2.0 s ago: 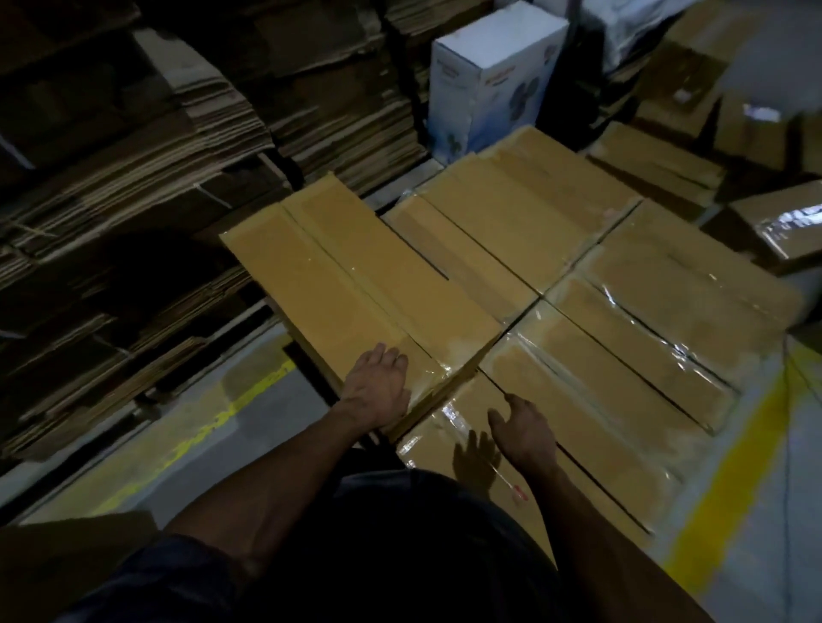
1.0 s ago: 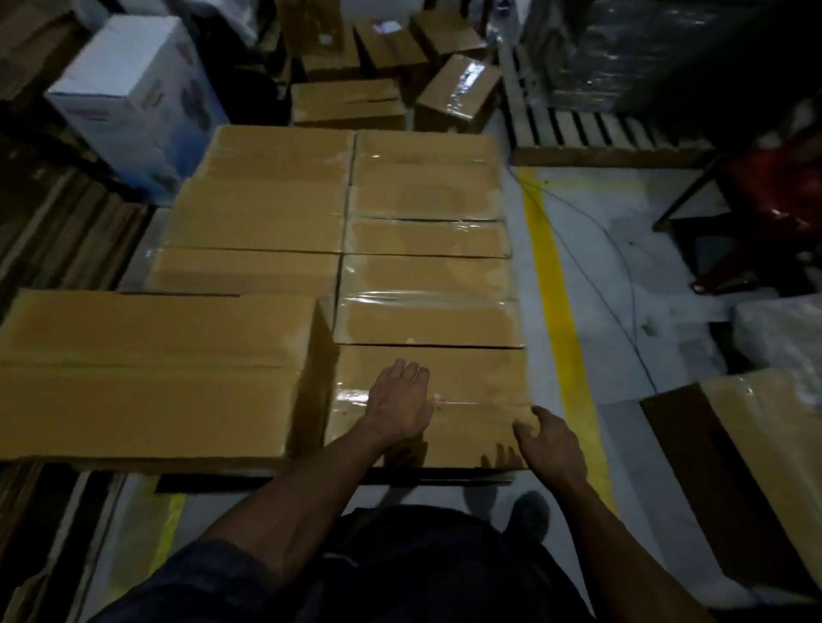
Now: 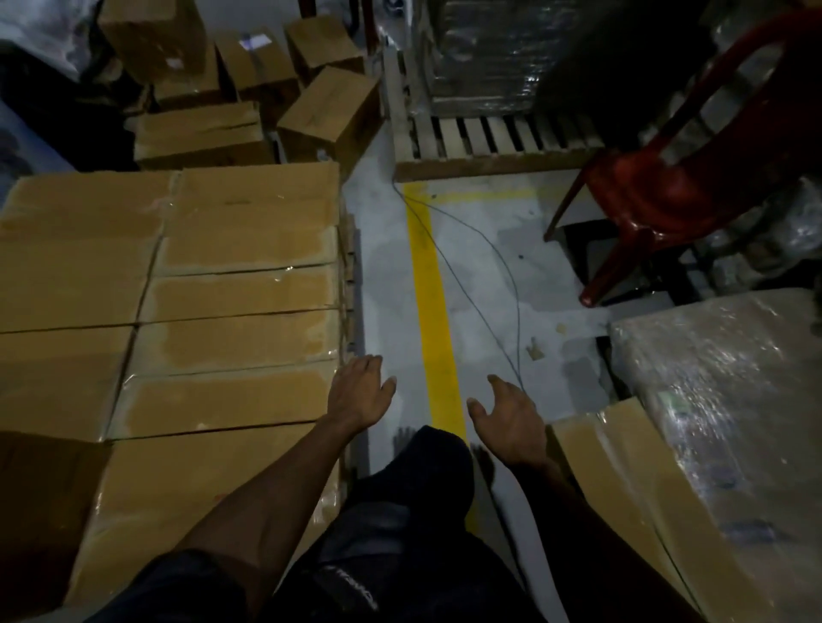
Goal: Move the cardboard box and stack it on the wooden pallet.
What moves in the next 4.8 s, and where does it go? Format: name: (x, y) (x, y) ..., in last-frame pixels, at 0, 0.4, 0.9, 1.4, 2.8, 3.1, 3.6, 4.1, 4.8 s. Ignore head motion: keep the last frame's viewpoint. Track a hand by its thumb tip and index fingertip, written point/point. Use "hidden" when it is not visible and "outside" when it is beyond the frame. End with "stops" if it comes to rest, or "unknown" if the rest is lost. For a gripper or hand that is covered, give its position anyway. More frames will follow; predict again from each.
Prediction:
Flipkart-printed cardboard box: (330, 116) (330, 116) (330, 116) (330, 116) (330, 110) (331, 118) (330, 106) (322, 59) (322, 25)
left hand: (391, 377)/(375, 365) (379, 233)/(365, 237) (354, 105)/(342, 129) (325, 45)/(309, 64) (308, 111)/(304, 131) (310, 121)/(314, 128) (306, 107)/(310, 110) (277, 51)/(271, 87) outside/(294, 20)
right hand: (471, 399)/(493, 376) (433, 246)/(448, 235) (405, 115)/(414, 108) (364, 33)/(367, 31) (341, 76)/(349, 67) (344, 86)/(352, 76) (339, 70)/(351, 66) (344, 16)/(359, 15) outside

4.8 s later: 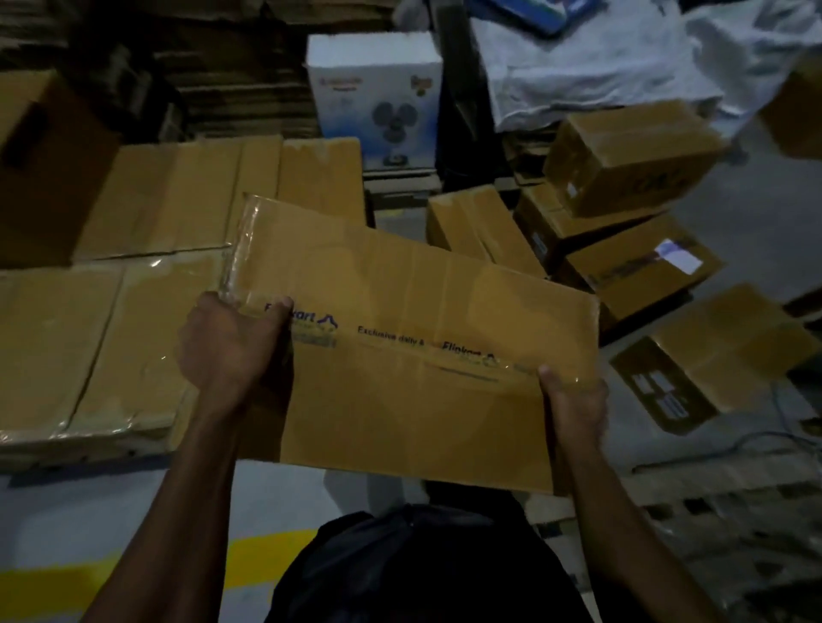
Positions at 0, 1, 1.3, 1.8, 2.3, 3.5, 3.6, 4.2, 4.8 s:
Flipkart-printed cardboard box: (408, 349) (122, 449) (15, 471) outside (3, 351) (34, 354) (37, 354) (1, 331) (44, 277)
left hand: (287, 293)/(229, 308) outside outside outside outside outside outside outside outside
right hand: (540, 363)/(586, 376) (231, 347)/(287, 316) (129, 359)/(199, 322) (73, 311)/(138, 291) (81, 283)/(132, 270) unknown

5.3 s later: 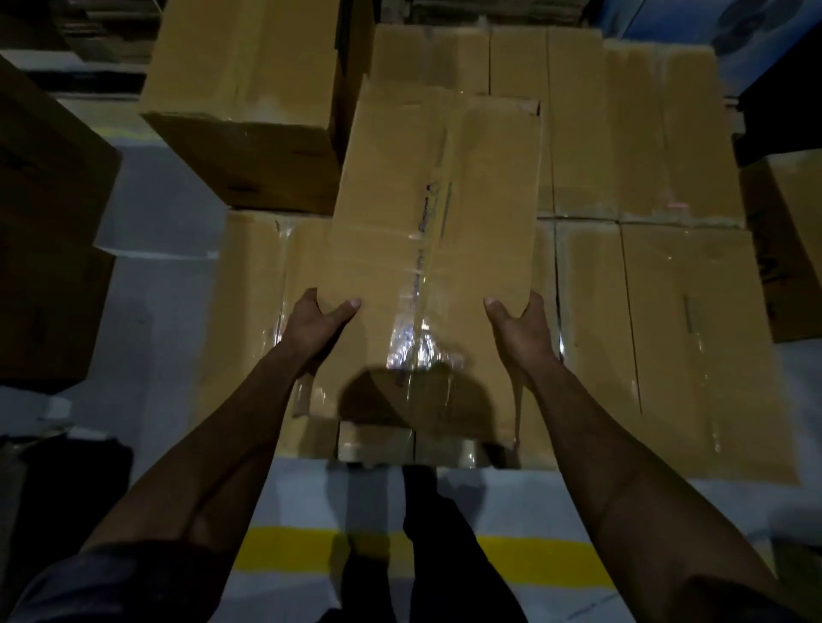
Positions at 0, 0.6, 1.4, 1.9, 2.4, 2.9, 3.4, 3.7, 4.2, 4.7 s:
Flipkart-printed cardboard box: (430, 257) (433, 261) (447, 209) (447, 76) (438, 47) (435, 68) stops
left hand: (358, 300)/(337, 298) (343, 376)/(310, 356) (356, 310)/(343, 287) (363, 189)/(354, 173) (364, 148)/(346, 147) (361, 124)/(324, 126) (376, 143)/(346, 98) (352, 144)/(348, 96) (351, 144)/(330, 139) (353, 123)/(348, 149)
right hand: (485, 295)/(516, 289) (480, 397)/(507, 384) (531, 332)/(530, 315) (531, 199)/(524, 188) (518, 159)/(514, 147) (520, 135)/(520, 126) (516, 126)/(510, 128) (521, 123)/(514, 124) (511, 116)/(498, 129) (516, 121)/(508, 130)

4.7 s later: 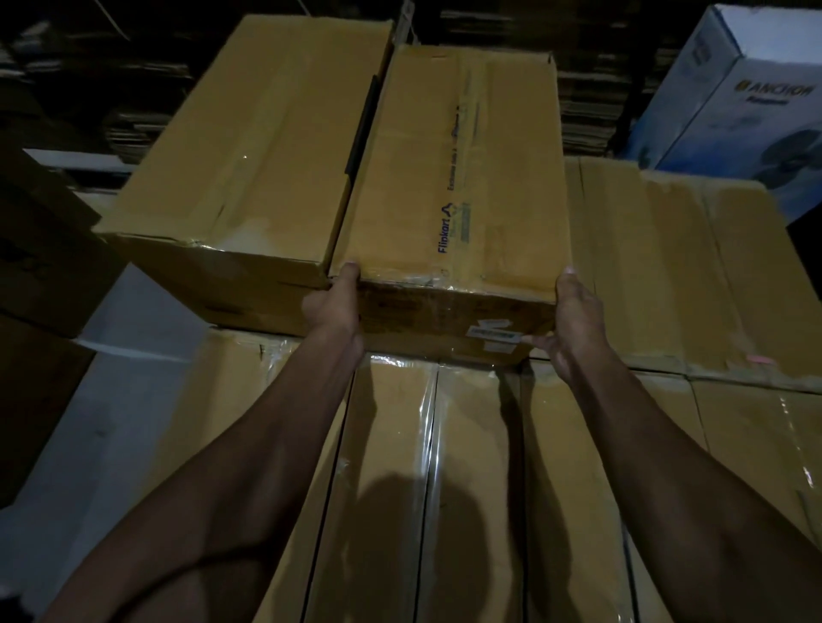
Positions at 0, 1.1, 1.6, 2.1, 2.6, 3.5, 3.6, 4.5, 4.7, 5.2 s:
left hand: (356, 261)/(348, 287) (357, 266)/(343, 295) (323, 583)/(285, 533) unknown
right hand: (566, 270)/(552, 275) (565, 267)/(543, 282) outside/(578, 577) unknown

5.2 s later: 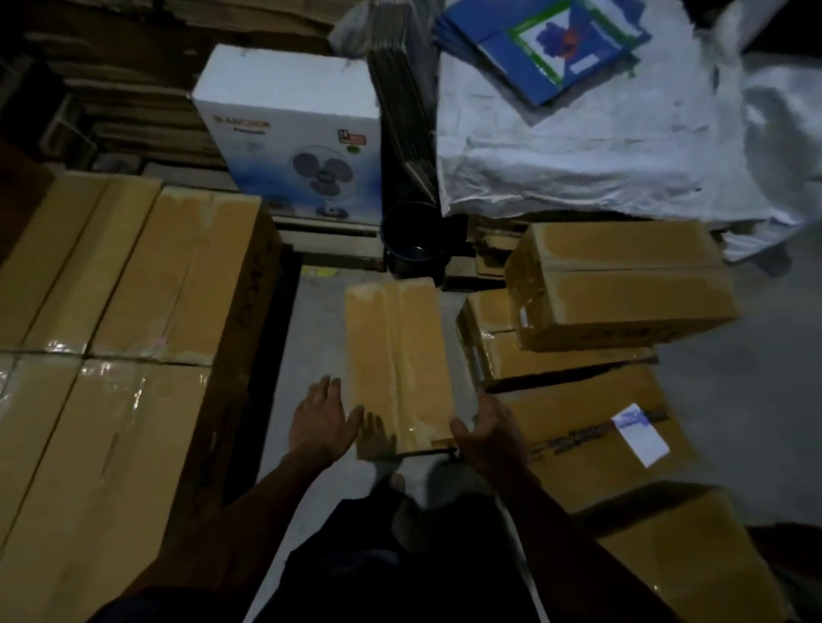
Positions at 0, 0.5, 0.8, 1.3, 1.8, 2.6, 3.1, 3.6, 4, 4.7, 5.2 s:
worn cardboard box with tan tape: (398, 366) (398, 366) (398, 366) (398, 360) (392, 379) (318, 402) (198, 527) outside outside outside outside
left hand: (360, 401)/(331, 374) (376, 389)/(344, 395) (369, 375)/(342, 381) (376, 370)/(350, 362) (368, 385)/(338, 381) (234, 452)/(155, 469) outside outside unknown
right hand: (449, 417)/(474, 400) (452, 380)/(471, 362) (434, 364)/(449, 346) (421, 364)/(442, 342) (416, 370)/(435, 339) (345, 367)/(365, 294) (212, 464)/(200, 356) outside outside outside outside

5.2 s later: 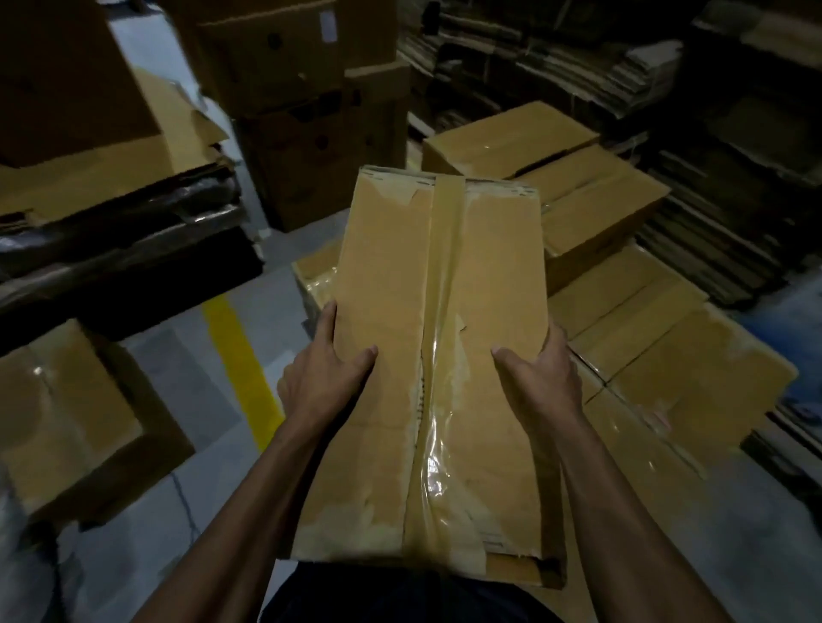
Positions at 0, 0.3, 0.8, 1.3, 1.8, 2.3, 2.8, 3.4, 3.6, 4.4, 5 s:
worn cardboard box with tan tape: (437, 370) (436, 337) (484, 353) (526, 353) (528, 356) (529, 352) (526, 353) (554, 333) (587, 310) (646, 259) (651, 256)
left hand: (372, 344)/(330, 296) (388, 293)/(364, 245) (448, 300)/(433, 269) (498, 315)/(486, 293) (488, 321)/(482, 309) (443, 354)/(427, 356) (439, 364)/(436, 357) (461, 346)/(462, 339) (492, 324)/(492, 319) (567, 272)/(566, 267) (576, 264)/(557, 266)
right hand: (497, 347)/(540, 322) (497, 333)/(548, 327) (536, 361)/(594, 377) (568, 378)/(613, 394) (567, 399)/(596, 406) (518, 447)/(524, 470) (510, 450)/(511, 466) (545, 449)/(539, 450) (578, 424)/(572, 422) (651, 352)/(647, 353) (658, 340)/(658, 346)

